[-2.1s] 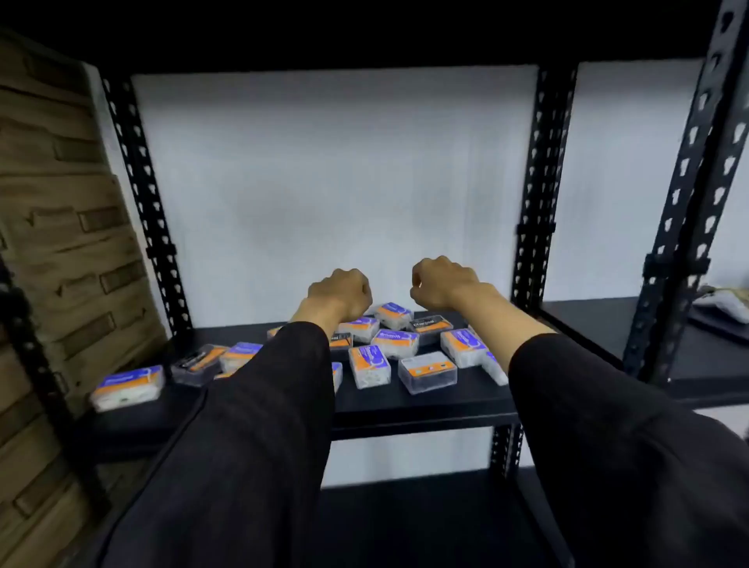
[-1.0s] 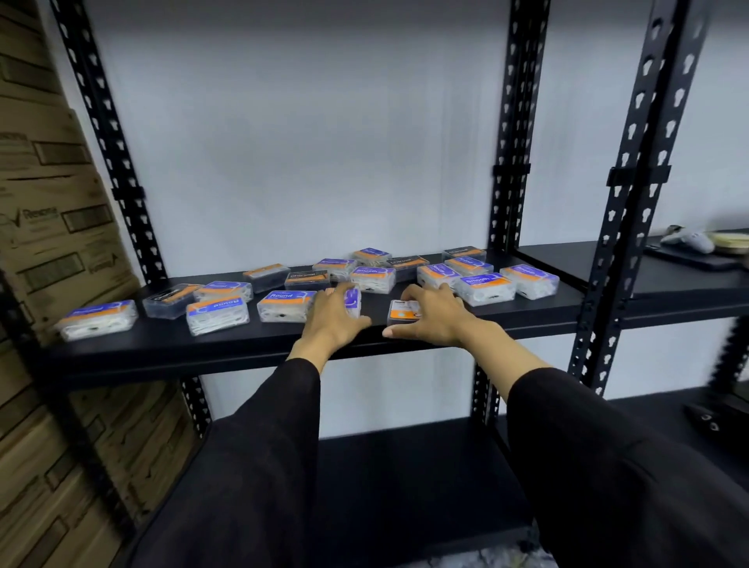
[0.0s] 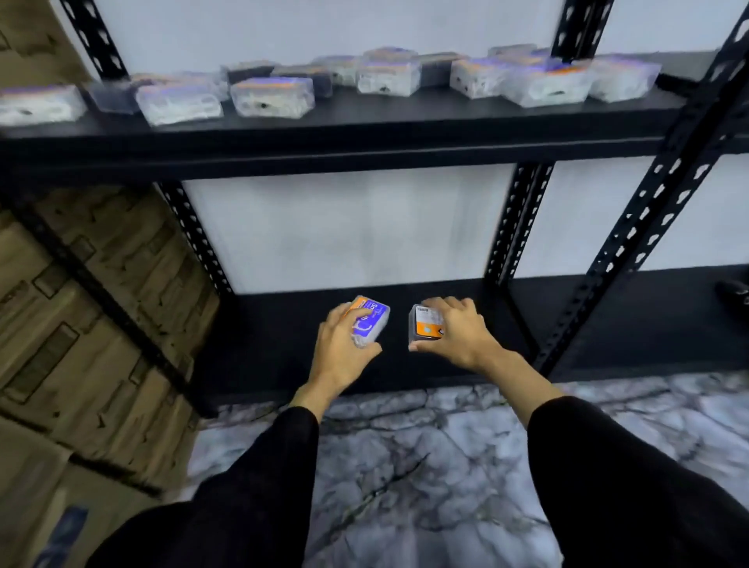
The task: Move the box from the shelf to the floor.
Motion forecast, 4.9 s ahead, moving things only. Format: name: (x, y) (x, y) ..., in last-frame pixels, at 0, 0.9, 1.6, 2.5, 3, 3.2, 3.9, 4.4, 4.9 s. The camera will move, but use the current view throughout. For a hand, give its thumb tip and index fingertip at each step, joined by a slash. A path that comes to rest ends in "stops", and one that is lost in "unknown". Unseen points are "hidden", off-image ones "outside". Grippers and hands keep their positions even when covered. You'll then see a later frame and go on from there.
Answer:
purple and orange floss pick box: (367, 320) (370, 426) (372, 418) stops
clear box with white and orange label: (427, 323) (407, 418) (400, 416) (406, 420) stops
blue and orange Round floss pick box: (273, 96) (273, 96) (273, 96) (273, 96) (273, 96) (279, 78) (362, 65) (401, 78) (402, 74)
purple and orange Smooth floss pick box: (548, 83) (548, 83) (548, 83) (548, 83) (548, 83) (548, 83) (548, 83) (534, 73) (516, 83)
left hand: (374, 348)/(365, 312) (369, 440)/(370, 413) (372, 422)/(371, 405) (382, 188)/(377, 195) (334, 81)/(308, 56) (332, 94)/(286, 65) (399, 74)/(364, 50) (422, 94)/(397, 65) (423, 90)/(397, 70)
right hand: (408, 344)/(424, 300) (398, 429)/(407, 402) (407, 417)/(405, 396) (435, 184)/(435, 188) (467, 69)/(464, 71) (444, 95)/(451, 93) (451, 95)/(449, 109) (523, 57)/(543, 42) (497, 78)/(525, 59)

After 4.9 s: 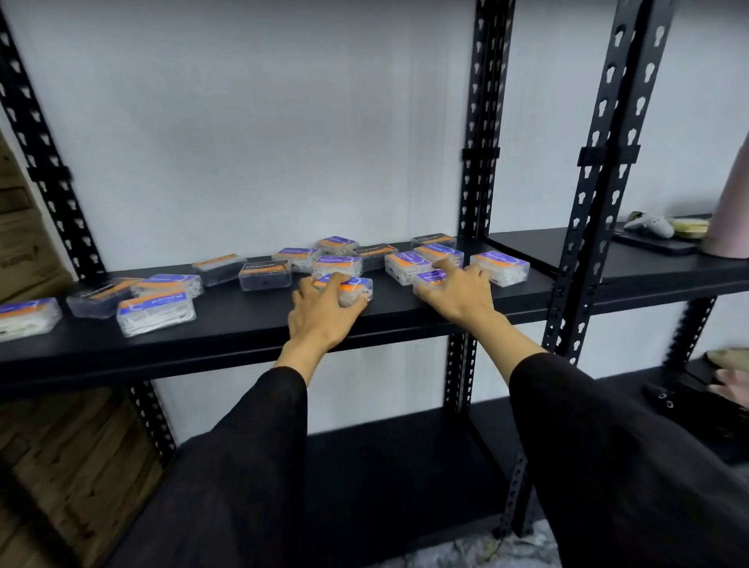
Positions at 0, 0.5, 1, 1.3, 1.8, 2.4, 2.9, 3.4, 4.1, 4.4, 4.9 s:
blue and orange Round floss pick box: (346, 288) (311, 353) (309, 517) outside outside stops
purple and orange Smooth floss pick box: (433, 281) (389, 332) (376, 498) (384, 559) outside outside outside stops
blue and orange Round floss pick box: (156, 312) (156, 312) (156, 312) (156, 312) (156, 312) (156, 312) (156, 312) (156, 312) (156, 312) (165, 308) (170, 307)
left hand: (364, 294)/(343, 277) (343, 362)/(315, 329) (332, 531)/(315, 499) outside/(325, 558) outside outside (350, 562)/(352, 559) (315, 443)/(317, 443) (171, 292)/(167, 280) (188, 312)/(176, 288) (185, 308)/(179, 288)
right hand: (418, 282)/(436, 263) (368, 351)/(384, 316) (359, 518)/(367, 482) outside/(377, 544) outside outside (408, 554)/(401, 545) (375, 446)/(370, 439) (290, 296)/(289, 292) (264, 288)/(267, 274) (241, 285)/(247, 263)

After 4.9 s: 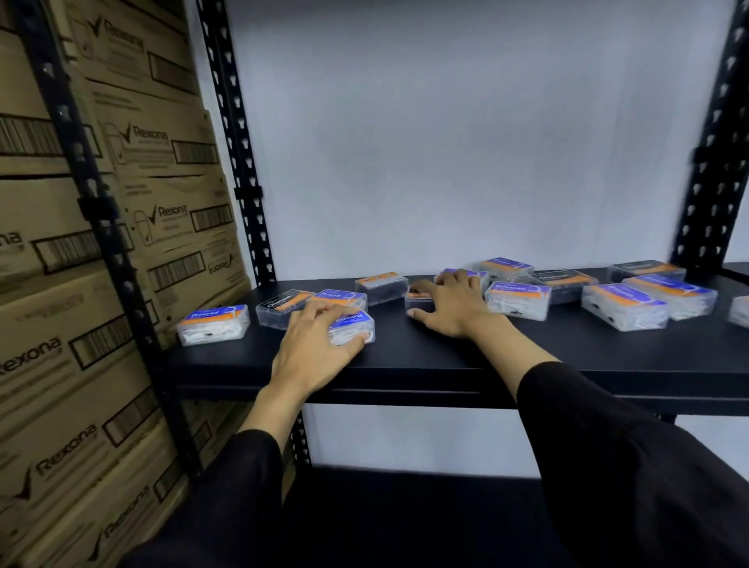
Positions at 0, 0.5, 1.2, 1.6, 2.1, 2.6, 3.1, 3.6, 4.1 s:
blue and orange Round floss pick box: (348, 328) (352, 333) (522, 543) outside outside outside outside outside outside
black and orange Charcoal floss pick box: (423, 301) (438, 323) (649, 565) outside outside outside outside outside outside
left hand: (361, 331)/(355, 308) (365, 342)/(359, 314) outside/(528, 520) outside outside outside outside outside (699, 419)/(682, 418)
right hand: (409, 309)/(414, 284) (425, 332)/(428, 309) outside/(619, 522) outside outside outside outside outside outside

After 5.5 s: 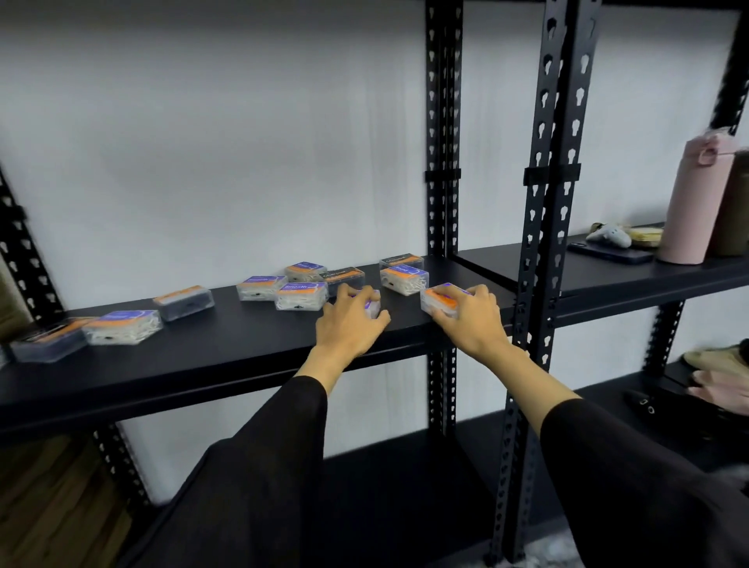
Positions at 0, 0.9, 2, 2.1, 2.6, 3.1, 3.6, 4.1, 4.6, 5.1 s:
purple and orange Smooth floss pick box: (363, 301) (317, 538) outside outside outside stops
purple and orange Smooth floss pick box: (445, 300) (391, 526) outside outside outside stops
left hand: (384, 311)/(374, 296) outside/(317, 518) outside outside outside (305, 480)/(308, 480) (276, 334)/(278, 339) (302, 304)/(295, 280) (318, 301)/(309, 273) (322, 303)/(308, 284)
right hand: (433, 306)/(435, 287) (390, 554)/(393, 510) outside outside outside (368, 478)/(367, 474) (340, 316)/(336, 315) (343, 296)/(343, 282) (330, 286)/(327, 257) (329, 295)/(331, 270)

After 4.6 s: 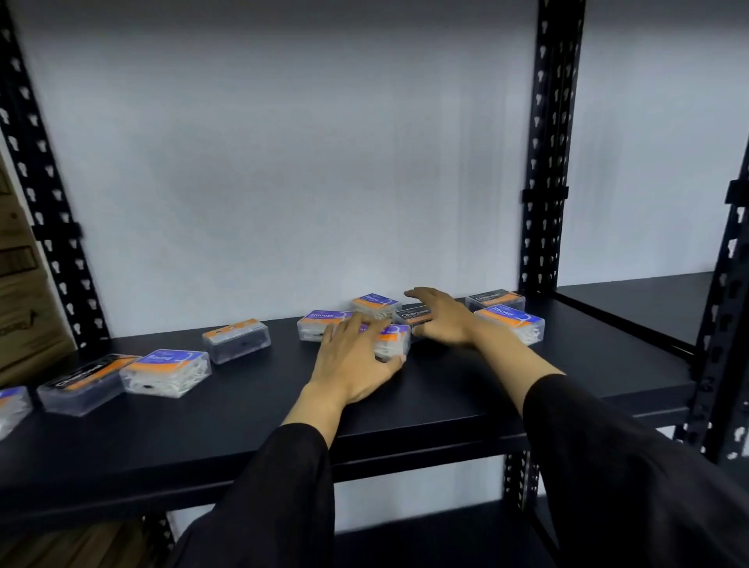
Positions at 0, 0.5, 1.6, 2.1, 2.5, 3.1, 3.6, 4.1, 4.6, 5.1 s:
purple and orange Smooth floss pick box: (387, 338) (388, 345) outside outside outside outside outside stops
black and orange Charcoal floss pick box: (415, 315) (422, 323) outside outside outside outside outside stops
blue and orange Round floss pick box: (12, 410) (12, 410) (12, 410) (12, 410) (12, 410) (12, 410) (12, 410) (12, 410) outside (23, 408)
blue and orange Round floss pick box: (166, 371) (166, 371) (166, 371) (166, 371) (166, 371) (166, 371) (166, 371) (166, 371) (149, 371) (172, 367)
left hand: (401, 351)/(388, 313) (409, 357)/(389, 329) outside outside outside outside outside (19, 563)/(41, 553) (9, 418)/(3, 388) (18, 428)/(10, 385)
right hand: (413, 331)/(407, 292) (411, 342)/(412, 308) outside outside outside outside outside (146, 548)/(152, 536) (127, 389)/(140, 357) (130, 383)/(164, 349)

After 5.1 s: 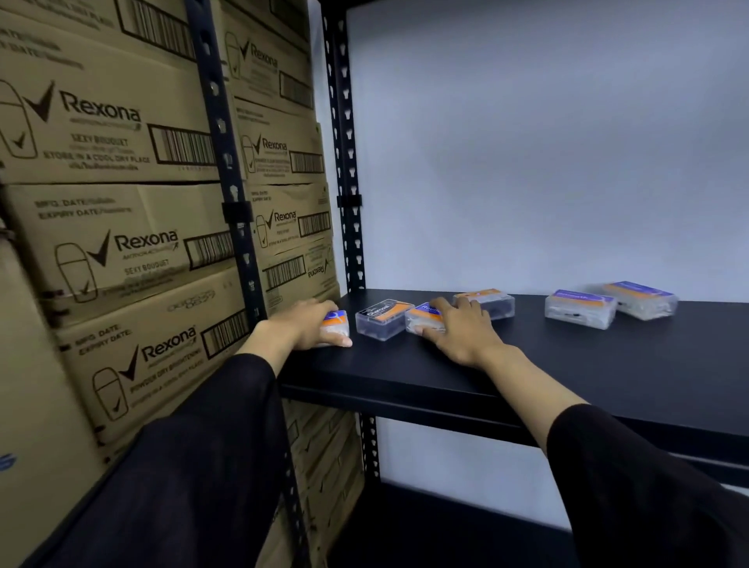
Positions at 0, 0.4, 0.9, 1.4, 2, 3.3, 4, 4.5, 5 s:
blue and orange Round floss pick box: (331, 327) (361, 311) (517, 414) outside outside outside outside hidden hidden
blue and orange Round floss pick box: (428, 319) (452, 318) (663, 437) outside outside outside outside hidden hidden
left hand: (352, 339)/(338, 308) (380, 322)/(362, 284) (537, 436)/(530, 374) outside outside outside outside outside outside
right hand: (417, 324)/(433, 302) (442, 326)/(455, 299) (640, 452)/(637, 393) outside outside outside outside outside outside

